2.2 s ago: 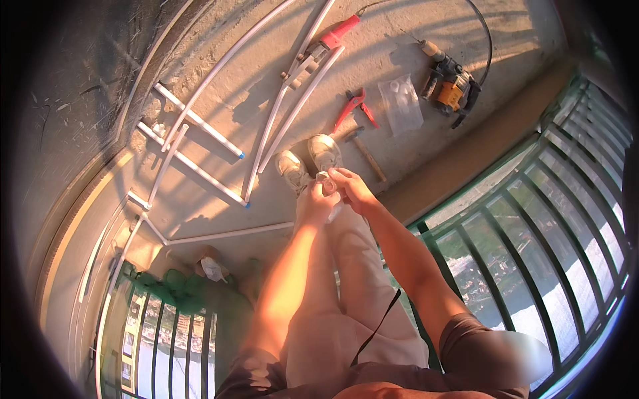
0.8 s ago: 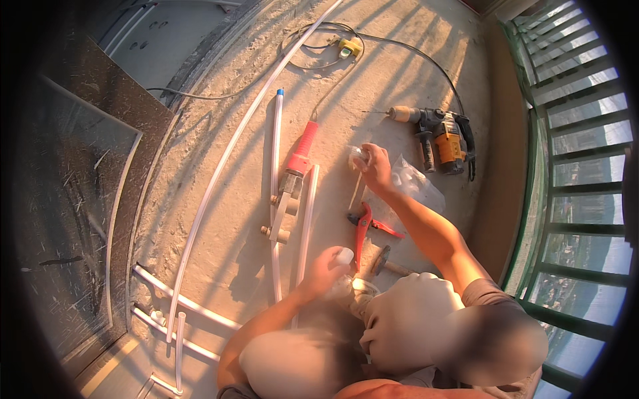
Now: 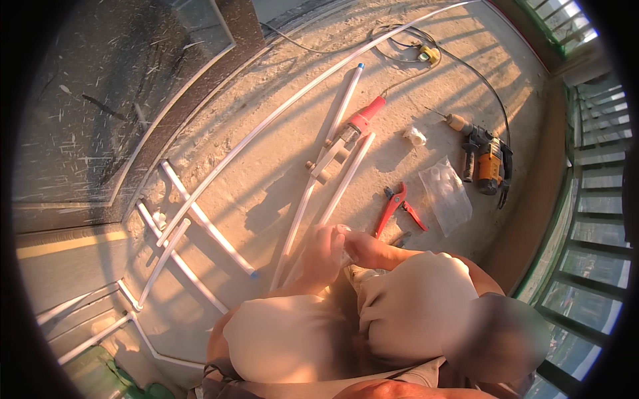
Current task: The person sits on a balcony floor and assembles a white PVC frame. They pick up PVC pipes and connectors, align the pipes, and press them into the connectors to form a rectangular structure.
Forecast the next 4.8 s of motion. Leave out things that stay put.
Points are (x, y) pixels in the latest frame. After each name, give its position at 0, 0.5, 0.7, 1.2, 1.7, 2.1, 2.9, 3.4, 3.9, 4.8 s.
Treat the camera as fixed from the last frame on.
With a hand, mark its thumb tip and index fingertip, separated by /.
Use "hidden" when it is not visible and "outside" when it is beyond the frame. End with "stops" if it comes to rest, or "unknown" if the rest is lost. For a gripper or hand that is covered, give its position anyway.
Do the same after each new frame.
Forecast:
long white pipe with blue cap: (313, 178) (313, 178) (313, 178) (313, 178) (309, 181) (302, 187) (265, 169) (266, 172) (264, 180) (265, 185)
crumpled packet of white fittings: (342, 244) (356, 254) (352, 242) (378, 210) (408, 175) (408, 160) (416, 163) stops
left hand: (340, 238)/(336, 232) (350, 251)/(340, 233) (337, 251)/(323, 230) (296, 262)/(294, 251) (304, 269)/(300, 262) (280, 257)/(277, 243) (220, 234)/(218, 225) (230, 230)/(223, 224) (230, 234)/(222, 223) (238, 228)/(227, 214)
right hand: (339, 230)/(324, 234) (346, 228)/(331, 240) (355, 217)/(344, 228) (388, 180)/(372, 192) (425, 150)/(415, 157) (420, 149)/(424, 147) (398, 176)/(396, 160) (403, 171)/(400, 159) (392, 172)/(391, 156) (357, 197)/(348, 189)

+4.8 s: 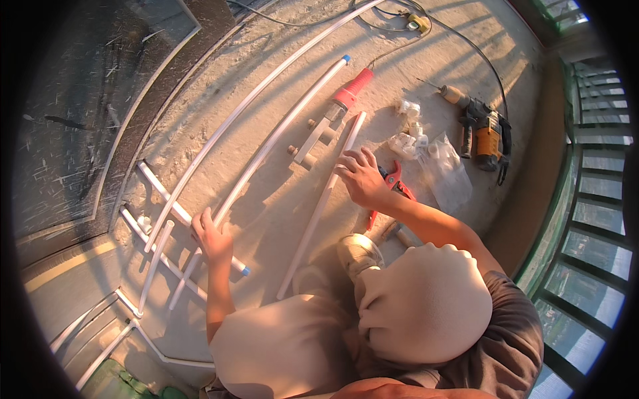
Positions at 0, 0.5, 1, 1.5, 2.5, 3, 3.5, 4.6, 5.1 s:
red-handled pipe welding tool: (334, 116) (334, 116) (334, 116) (334, 116) (334, 116) (334, 116) (334, 116) (335, 114) (300, 167)
medium white pipe with red stripe: (321, 204) (324, 188) (295, 236) (230, 298) (285, 260) (293, 263) (267, 254) (269, 263) (269, 263)
red pipe cutter: (393, 185) (390, 190) (395, 188) (409, 175) (459, 182) (455, 187) stops
clear plastic zip bag: (446, 174) (446, 174) (446, 174) (446, 174) (441, 156) stops
left hand: (223, 224)/(210, 210) (298, 268)/(293, 256) (286, 283)/(283, 274) (246, 288)/(244, 284) (266, 286)/(257, 290) (232, 301)/(221, 307) (259, 269)/(238, 268) (258, 304)/(253, 302) (334, 239)/(326, 208)
right hand: (348, 180)/(337, 172) (370, 221)/(392, 185) (387, 215)/(414, 177) (420, 185)/(437, 151) (425, 195)/(428, 164) (370, 187)/(374, 182) (315, 196)/(312, 190) (362, 93)/(346, 88) (339, 186)/(345, 169)

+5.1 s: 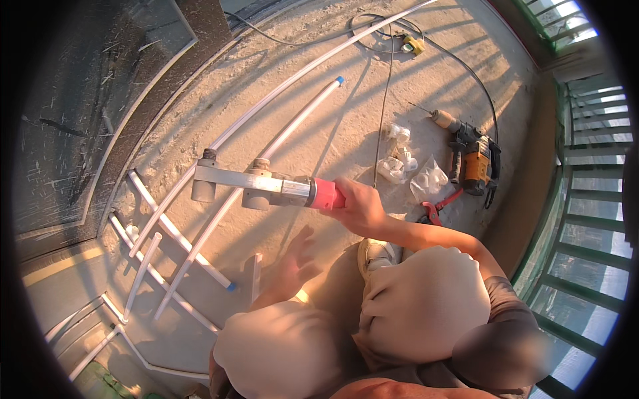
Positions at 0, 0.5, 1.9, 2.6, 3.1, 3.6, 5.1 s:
red-handled pipe welding tool: (288, 191) (251, 259) (312, 261) (307, 263) stops
clear plastic zip bag: (428, 180) (428, 180) (428, 180) (438, 159) (378, 100) (328, 112) hidden
left hand: (319, 262)/(312, 231) (297, 296)/(300, 289) (316, 294)/(312, 297) (218, 254)/(211, 246) (292, 162)/(269, 125) (297, 109)/(293, 100) (234, 194)/(236, 204)
right hand: (325, 210)/(332, 193) (355, 126)/(370, 116) (433, 162)/(438, 148) (450, 152)/(454, 152) (387, 82)/(384, 77) (358, 84)/(360, 67) (385, 67)/(383, 66)

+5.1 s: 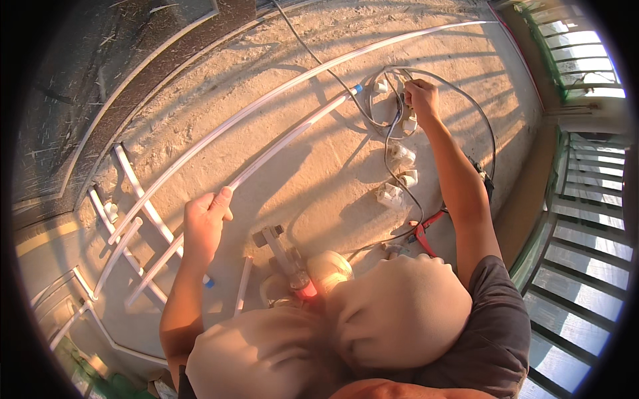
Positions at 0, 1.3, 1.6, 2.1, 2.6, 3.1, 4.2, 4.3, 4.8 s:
medium white pipe with red stripe: (243, 287) (194, 307) (191, 258) (149, 230) (289, 78) (247, 178) (196, 274) (193, 273) (182, 264)
white elbow connector: hidden hidden hidden (325, 184) (440, 103) (382, 116) (326, 189) (315, 203) (315, 203)
left hand: (229, 195)/(229, 205) (220, 269)/(212, 266) (242, 231)/(225, 230) (247, 197)/(236, 192) (85, 238)/(87, 249) (256, 206)/(247, 200) (244, 247)/(229, 251) (244, 248)/(229, 253) (219, 259)/(216, 252)
right hand: (405, 84)/(403, 83) (292, 241)/(275, 227) (273, 223)/(254, 197) (303, 136)/(287, 159) (430, 76)/(429, 85) (369, 93)/(369, 101) (273, 223)/(275, 210) (283, 185)/(298, 206) (283, 236)/(288, 230)

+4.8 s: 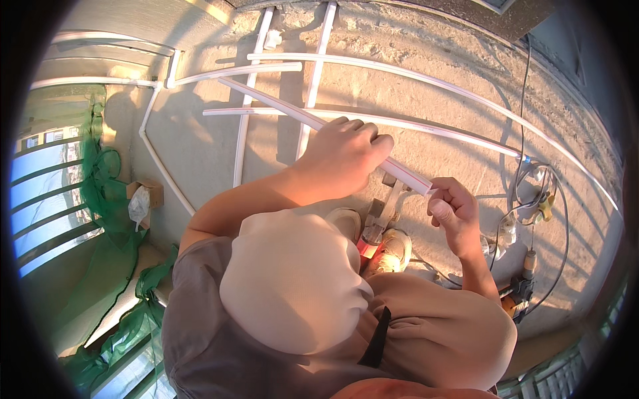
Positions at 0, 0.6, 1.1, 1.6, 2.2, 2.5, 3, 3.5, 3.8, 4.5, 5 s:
medium white pipe with red stripe: (327, 128) (233, 135) (248, 140) (284, 146) (308, 149) (308, 146) (311, 148) (306, 156) (300, 166) (297, 171) (294, 169)
white elbow connector: (454, 198) (452, 197) (447, 210) (428, 219) (415, 198) (415, 201) (414, 202) (407, 213) (400, 220) (399, 222) (402, 215)
left hand: (367, 157)/(374, 149) (279, 141)/(277, 134) (301, 164)/(306, 153) (347, 171)/(346, 165) (358, 175)/(351, 170) (357, 177)/(346, 171) (358, 180)/(349, 176) (356, 191)/(346, 187) (349, 202)/(340, 195) (345, 207)/(343, 202) (354, 208)/(356, 196)
right hand: (435, 193)/(430, 194) (452, 201)/(448, 186) (444, 215)/(441, 202) (433, 220)/(421, 216) (414, 199)/(406, 205) (411, 205)/(408, 206) (411, 206)/(412, 206) (400, 218)/(406, 213) (395, 226)/(401, 223) (393, 230)/(401, 221) (395, 224)/(402, 216)

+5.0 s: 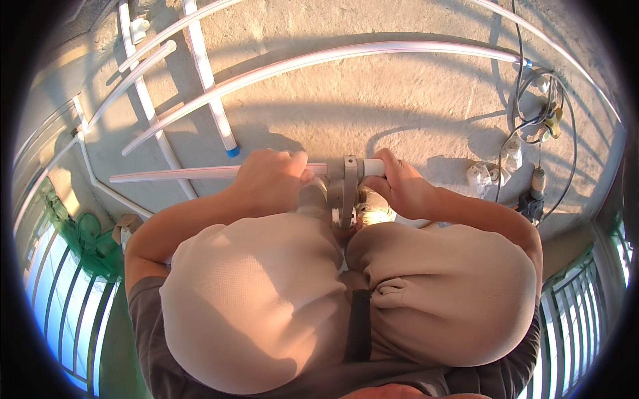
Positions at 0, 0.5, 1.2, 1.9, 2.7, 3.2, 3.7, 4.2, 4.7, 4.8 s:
medium white pipe with red stripe: (222, 173) (219, 162) (221, 161) (225, 160) (224, 162) (214, 176) (251, 188) (245, 188) stops
white elbow connector: (374, 168) (374, 148) (377, 157) (376, 159) (377, 159) (381, 161) (420, 192) (412, 199) (409, 202) (407, 205)
left hand: (309, 186)/(308, 167) (321, 158)/(300, 158) (300, 166)/(301, 158) (300, 166)/(301, 159) (307, 168)/(290, 164) (290, 177)/(265, 177) (349, 205)/(317, 187) (345, 208)/(323, 195) (341, 206)/(325, 193) (339, 211)/(323, 198)
right hand: (368, 183)/(375, 166) (367, 163)/(372, 151) (370, 176)/(378, 156) (368, 174)/(376, 157) (376, 167)/(374, 165) (383, 159)/(377, 169) (417, 213)/(409, 177) (405, 225)/(401, 177) (386, 226)/(399, 183) (384, 230)/(397, 185)

